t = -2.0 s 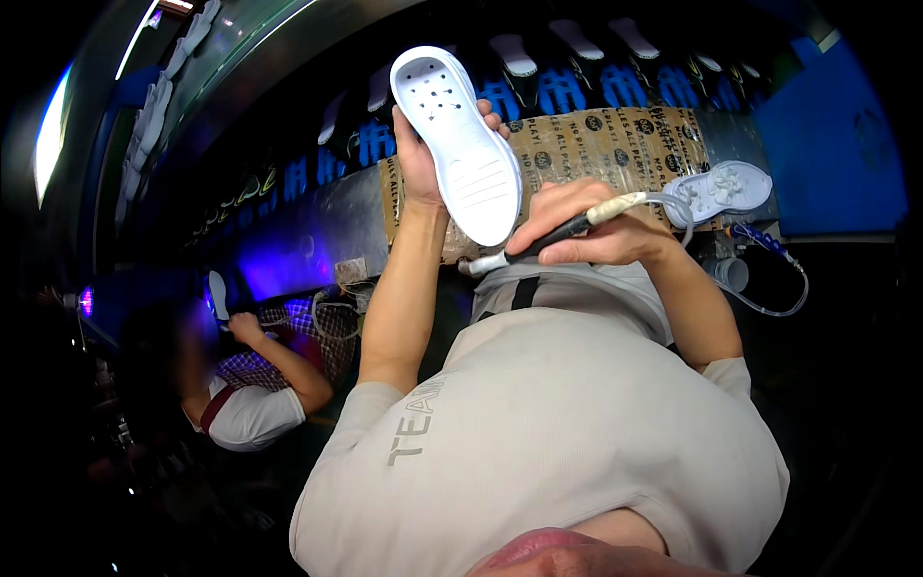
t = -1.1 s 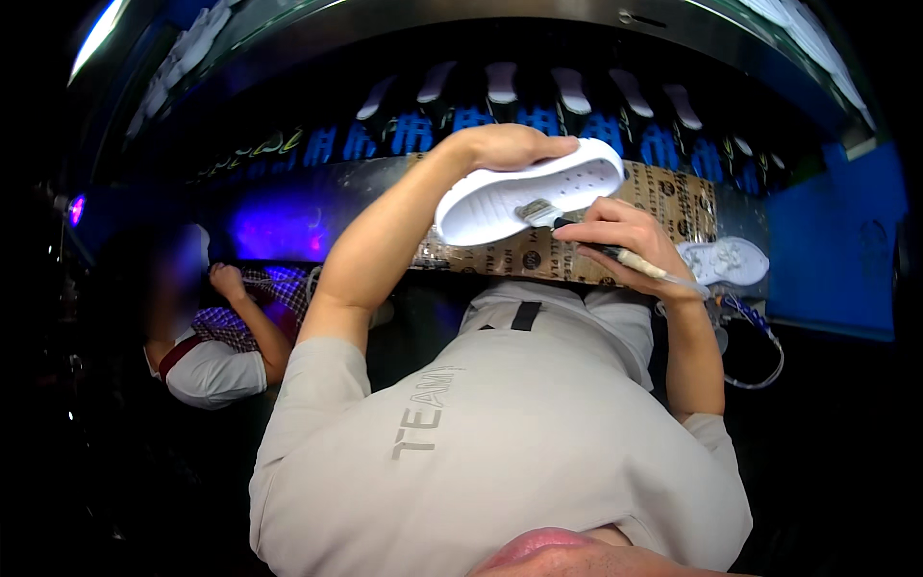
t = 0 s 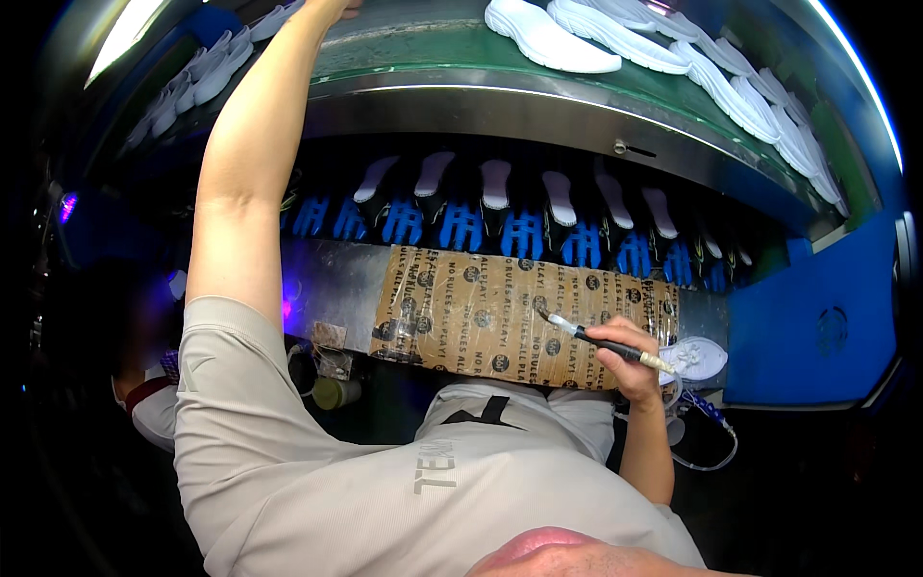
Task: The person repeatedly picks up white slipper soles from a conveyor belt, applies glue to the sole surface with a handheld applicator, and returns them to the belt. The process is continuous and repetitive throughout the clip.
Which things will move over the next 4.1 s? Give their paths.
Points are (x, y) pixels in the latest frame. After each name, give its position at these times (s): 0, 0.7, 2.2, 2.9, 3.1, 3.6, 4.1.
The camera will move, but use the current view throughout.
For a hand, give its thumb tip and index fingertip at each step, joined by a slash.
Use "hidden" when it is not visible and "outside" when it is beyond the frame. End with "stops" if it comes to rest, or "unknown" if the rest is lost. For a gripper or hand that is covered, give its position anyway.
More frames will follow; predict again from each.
glue brush applicator with hose: (603, 343) (583, 342) (584, 337) (551, 350) (537, 379) (543, 411) (548, 381)
white slipper sole: hidden (216, 72) (460, 346) (458, 316) (452, 291) (474, 248) (514, 263)
left hand: outside (209, 95)/(195, 86) (447, 318)/(514, 331) (453, 282)/(506, 277) (446, 264)/(508, 263) (437, 215)/(518, 234) (546, 243)/(534, 256)
right hand: (598, 354)/(590, 332) (564, 351)/(560, 326) (577, 337)/(567, 323) (533, 360)/(522, 343) (523, 386)/(509, 375) (526, 426)/(511, 408) (539, 383)/(518, 377)

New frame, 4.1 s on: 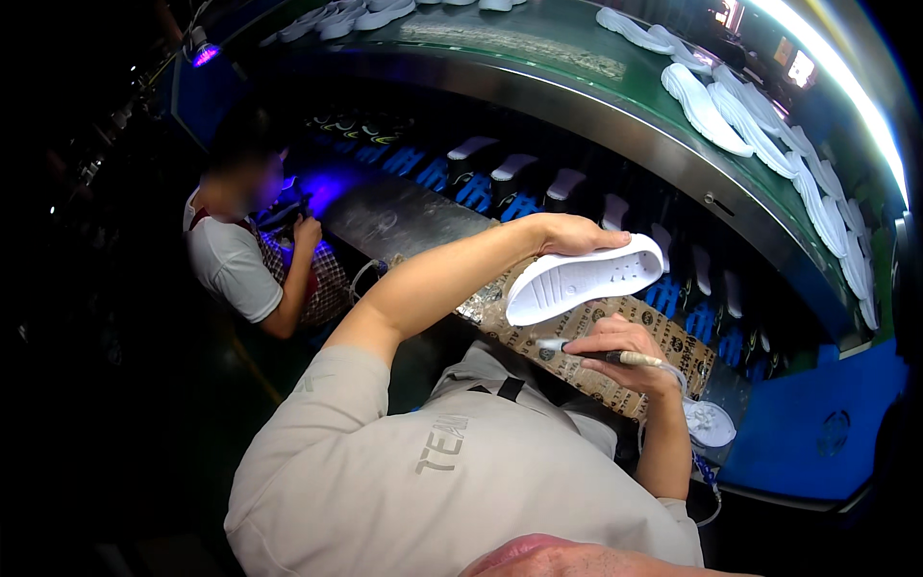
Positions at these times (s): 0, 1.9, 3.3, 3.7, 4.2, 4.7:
glue brush applicator with hose: (596, 353) (598, 334) (614, 311) (579, 289) (550, 323) (561, 331)
white slipper sole: (584, 280) (731, 129) stops
white slipper sole: hidden (493, 5) (525, 329) (530, 302) (522, 257) (547, 229)
left hand: (631, 241)/(614, 259) (502, 25)/(486, 4) (509, 272)/(557, 293) (511, 247)/(554, 256) (504, 206)/(558, 229) (534, 156)/(590, 190)
right hand: (586, 356)/(574, 338) (593, 339)/(597, 320) (604, 310)/(601, 297) (564, 296)/(557, 281) (528, 334)/(519, 310) (542, 345)/(532, 328)

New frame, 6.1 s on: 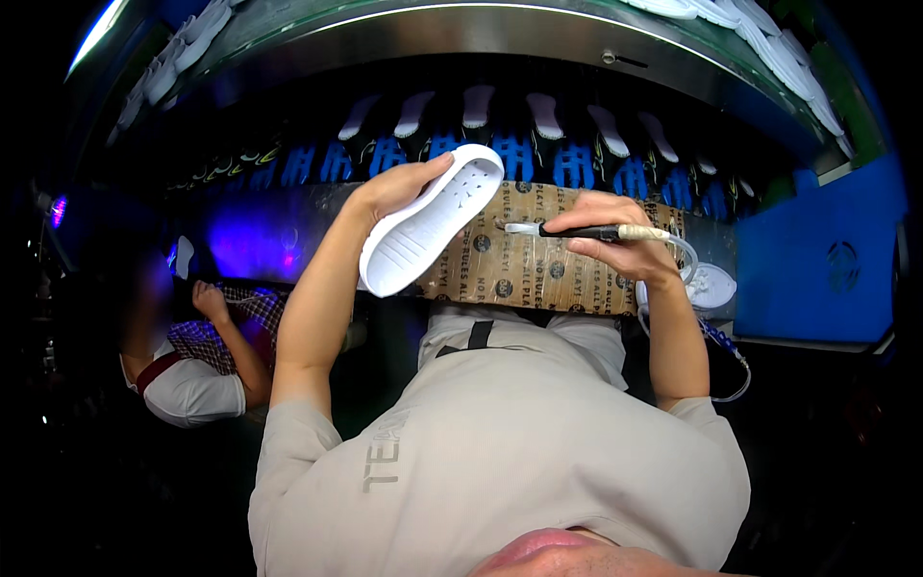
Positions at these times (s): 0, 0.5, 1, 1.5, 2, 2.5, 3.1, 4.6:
glue brush applicator with hose: (580, 232) (592, 231) (549, 257) (550, 245) (591, 222) (508, 216) (495, 261) (532, 247)
white slipper sole: (430, 221) (460, 92) outside stops
white slipper sole: hidden hidden (191, 52) (225, 43) (447, 250) (481, 260) (449, 229) (453, 227)
left hand: (452, 154)/(464, 181) outside (181, 75)/(160, 76) (216, 67)/(186, 78) (392, 209)/(433, 193) (428, 225)/(485, 215) (399, 188)/(457, 178) (494, 176)/(481, 191)
right hand: (566, 252)/(551, 229) (581, 239)/(573, 219) (539, 264)/(532, 248) (540, 252)/(534, 237) (587, 223)/(580, 209) (491, 222)/(485, 201) (480, 274)/(463, 259) (517, 272)/(497, 257)

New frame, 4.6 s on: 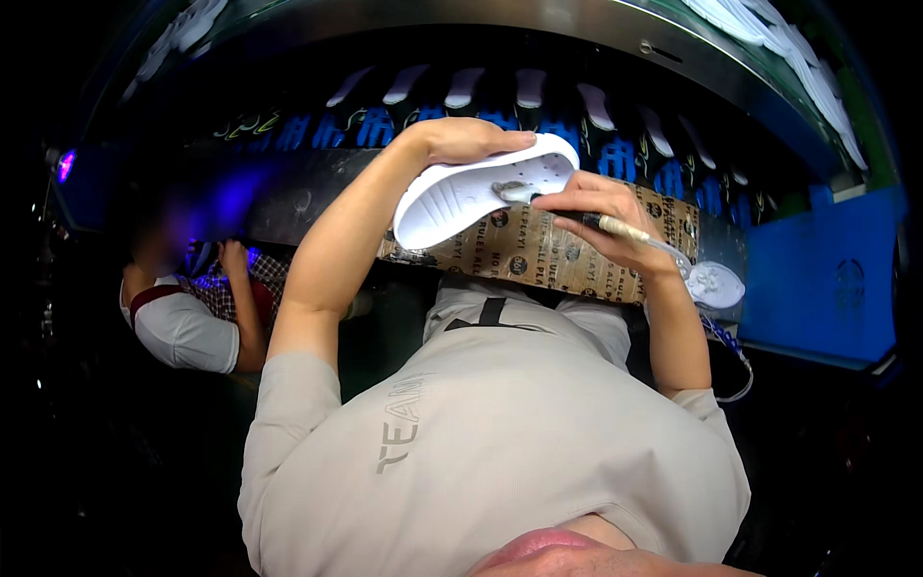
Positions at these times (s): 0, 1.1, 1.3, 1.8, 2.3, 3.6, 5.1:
glue brush applicator with hose: (571, 212) (600, 221) (602, 223) (585, 215) (616, 191) (530, 237) (579, 205)
white slipper sole: (485, 190) outside stops
white slipper sole: hidden (213, 13) (207, 13) (230, 4) (394, 153) (455, 166) (454, 180)
left hand: (539, 141)/(519, 158) outside (234, 11)/(198, 17) (235, 20)/(206, 35) (344, 118)/(385, 93) (404, 121)/(470, 115) (506, 132)/(488, 150)
right hand: (553, 235)/(537, 216) (589, 233)/(579, 212) (593, 234)/(586, 216) (578, 225)/(571, 208) (614, 192)/(607, 177) (502, 258)/(486, 239) (557, 229)/(539, 209)

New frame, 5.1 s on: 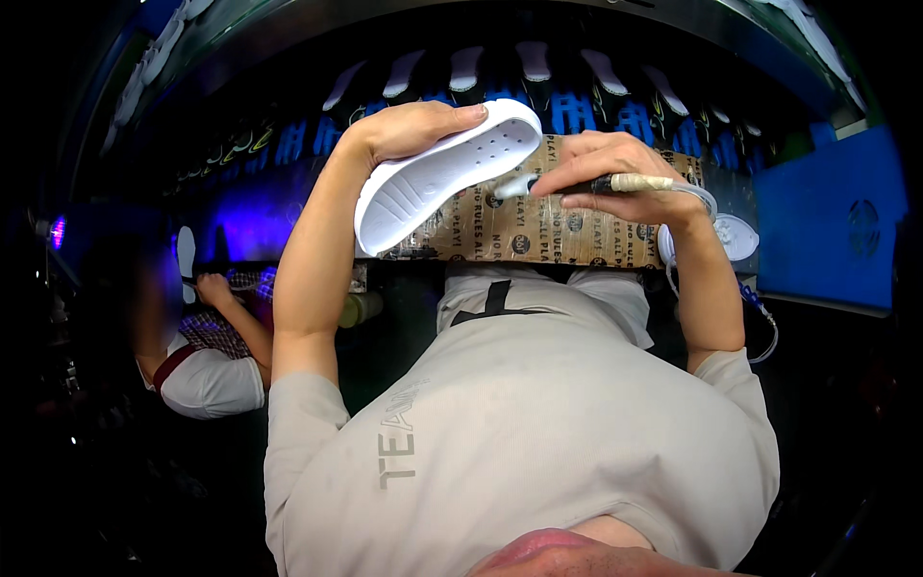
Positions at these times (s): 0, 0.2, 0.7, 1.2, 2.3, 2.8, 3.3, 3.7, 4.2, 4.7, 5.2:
glue brush applicator with hose: (580, 185) (585, 181) (591, 167) (571, 196) (575, 178) (587, 168) (494, 201) (503, 195) (518, 239) (523, 237) (542, 215)
white slipper sole: (444, 173) (439, 172) outside stops
white slipper sole: hidden hidden hidden hidden (232, 27) (447, 227) (474, 214) (453, 194) (415, 150) (472, 152) (464, 180)
left hand: (490, 114)/(475, 133) (480, 115)/(465, 137) outside outside (186, 87)/(184, 84) (386, 191)/(440, 172) (420, 177)/(470, 160) (400, 153)/(456, 139) (346, 109)/(425, 84) (461, 75)/(500, 101) (497, 114)/(484, 132)
right hand: (560, 213)/(538, 196) (562, 199)/(543, 179) (576, 179)/(566, 158) (564, 203)/(556, 184) (563, 184)/(558, 166) (581, 168)/(571, 154) (485, 208)/(469, 191) (487, 216)/(469, 196) (509, 272)/(485, 258) (514, 258)/(492, 249) (534, 237)/(508, 226)

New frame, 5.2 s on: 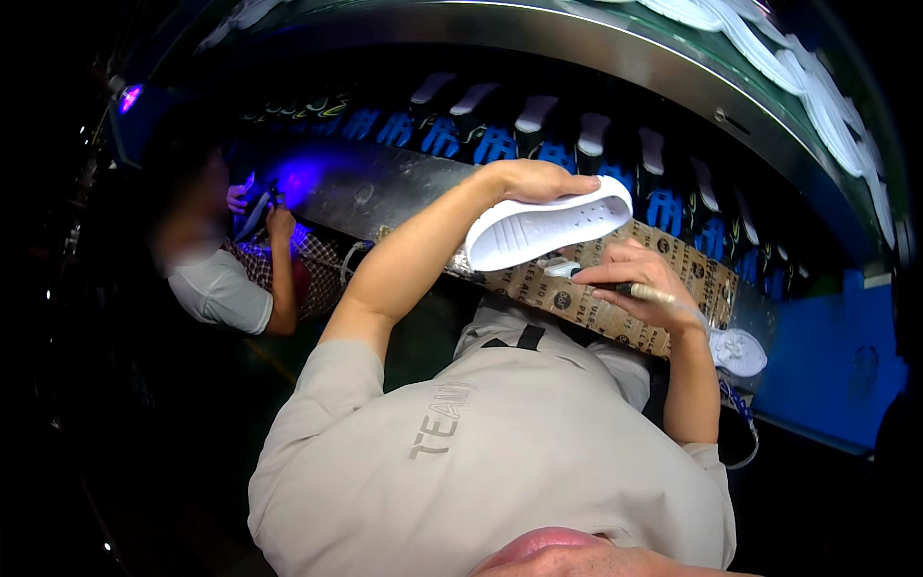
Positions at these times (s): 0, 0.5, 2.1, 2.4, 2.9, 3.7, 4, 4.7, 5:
glue brush applicator with hose: (609, 283) (622, 273) (620, 275) (614, 288) (615, 272) (646, 267) (593, 229) (559, 270) (563, 297)
white slipper sole: (548, 226) (513, 224) outside outside outside outside hidden hidden hidden
white slipper sole: hidden hidden hidden outside outside (530, 277) (533, 256) (523, 227) (520, 198)
left hand: (602, 186)/(580, 193) (570, 184)/(551, 198) outside outside outside (498, 228)/(550, 235) (494, 212)/(553, 220) (487, 177)/(544, 181) (483, 151)/(544, 155)
right hand: (595, 298)/(579, 281) (607, 281)/(597, 262) (613, 281)/(612, 265) (603, 291)/(608, 271) (606, 275)/(609, 257) (643, 268)/(640, 254) (576, 236)/(571, 215) (542, 277)/(533, 253) (543, 301)/(532, 279)

